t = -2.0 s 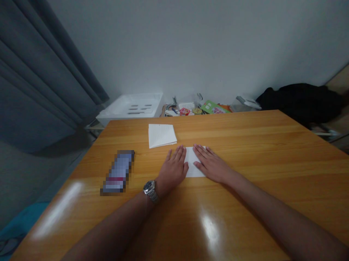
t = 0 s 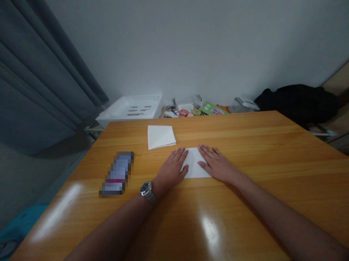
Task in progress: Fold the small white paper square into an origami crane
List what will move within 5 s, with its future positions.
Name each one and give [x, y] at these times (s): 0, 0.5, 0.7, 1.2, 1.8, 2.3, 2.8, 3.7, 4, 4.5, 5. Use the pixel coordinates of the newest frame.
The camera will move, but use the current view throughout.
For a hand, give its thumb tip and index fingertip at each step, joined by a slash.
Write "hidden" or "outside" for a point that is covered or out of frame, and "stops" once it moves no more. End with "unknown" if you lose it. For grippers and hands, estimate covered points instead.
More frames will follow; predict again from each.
left hand: [188, 166]/[189, 152] [192, 180]/[193, 161] [192, 177]/[193, 161] [190, 166]/[191, 160] [189, 165]/[189, 157] [187, 162]/[186, 153] [187, 162]/[187, 154] stops

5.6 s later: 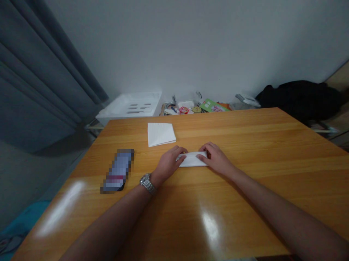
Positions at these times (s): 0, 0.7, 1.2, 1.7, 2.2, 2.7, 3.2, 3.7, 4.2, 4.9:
small white paper with punched edge: [192, 159] [192, 151] [194, 152] [194, 155] [194, 154] [191, 149] [195, 164] [193, 155] stops
left hand: [185, 156]/[187, 155] [184, 151]/[183, 146] [181, 150]/[182, 148] [182, 156]/[182, 151] [192, 166]/[189, 151] [191, 163]/[188, 154] [190, 164]/[192, 155] [191, 161]/[187, 153] [193, 170]/[192, 157] [192, 170]/[192, 157]
right hand: [199, 155]/[201, 153] [203, 150]/[204, 145] [212, 142]/[206, 143] [207, 154]/[204, 149] [207, 154]/[204, 150] [205, 154]/[201, 148] [207, 162]/[196, 160] [203, 166]/[197, 154] [204, 167]/[198, 155] [205, 166]/[199, 158]

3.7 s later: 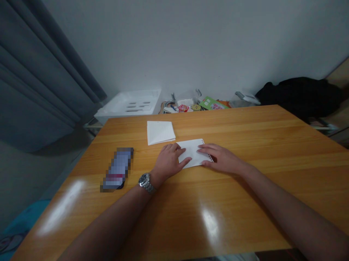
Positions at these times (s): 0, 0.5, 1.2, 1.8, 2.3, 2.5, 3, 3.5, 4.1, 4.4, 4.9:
left hand: [191, 159]/[187, 151] [193, 167]/[192, 155] [192, 168]/[192, 155] [193, 166]/[191, 154] [192, 168]/[190, 154] [191, 168]/[192, 152] [196, 179]/[192, 153] [190, 169]/[191, 154] [190, 167]/[190, 154] [188, 160]/[190, 155] [190, 162]/[190, 159]
right hand: [203, 163]/[197, 151] [204, 165]/[198, 152] [205, 163]/[199, 155] [203, 164]/[196, 156] [204, 164]/[197, 155] [204, 163]/[197, 155] [203, 164]/[197, 155] [204, 163]/[197, 155] [204, 163]/[198, 155] [204, 160]/[201, 157] [205, 157]/[202, 156]

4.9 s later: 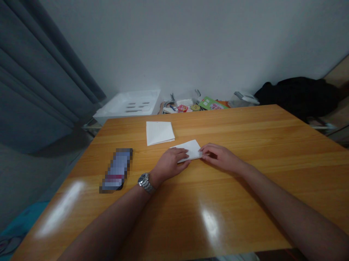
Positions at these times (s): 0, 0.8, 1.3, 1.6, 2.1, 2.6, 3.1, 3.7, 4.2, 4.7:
small white paper with punched edge: [189, 151] [191, 153] [190, 154] [191, 154] [189, 151] [192, 153] [195, 155] [196, 158] stops
left hand: [189, 162]/[190, 159] [188, 159]/[186, 145] [186, 156]/[184, 147] [185, 155]/[185, 148] [181, 150]/[182, 145] [186, 153]/[185, 149] [189, 156]/[191, 151] stops
right hand: [204, 158]/[202, 156] [203, 157]/[200, 153] [202, 157]/[198, 149] [202, 156]/[199, 147] [202, 152]/[202, 150] [204, 149]/[204, 147] stops

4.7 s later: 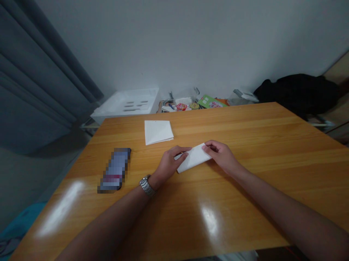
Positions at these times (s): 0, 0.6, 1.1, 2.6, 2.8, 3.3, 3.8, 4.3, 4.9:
left hand: [187, 154]/[191, 150] [187, 153]/[191, 150] [187, 154]/[190, 150] [187, 151]/[186, 151] [188, 154]/[188, 154] [188, 154]/[189, 152] [190, 158]/[194, 156] [186, 150]/[180, 138] [187, 151]/[185, 150]
right hand: [202, 148]/[202, 149] [202, 148]/[203, 149] [203, 148]/[203, 149] [199, 153]/[196, 152] [200, 151]/[199, 149] [200, 151]/[200, 153] [199, 157]/[196, 157] [201, 149]/[201, 152] [199, 151]/[200, 154]

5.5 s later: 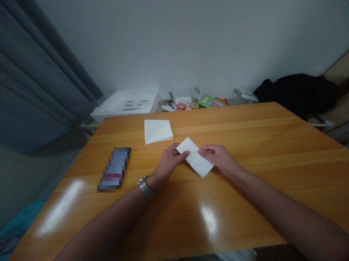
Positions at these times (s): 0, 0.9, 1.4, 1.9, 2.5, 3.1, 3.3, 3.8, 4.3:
small white paper with punched edge: [196, 157] [194, 151] [194, 149] [193, 147] [193, 146] [193, 146] [193, 146] [193, 145] [196, 143]
left hand: [189, 152]/[186, 149] [192, 153]/[188, 151] [196, 160]/[194, 153] [194, 158]/[192, 153] [193, 157]/[192, 154] [194, 157]/[192, 154] [194, 157]/[192, 154] [192, 154]/[190, 154] [190, 153]/[188, 156]

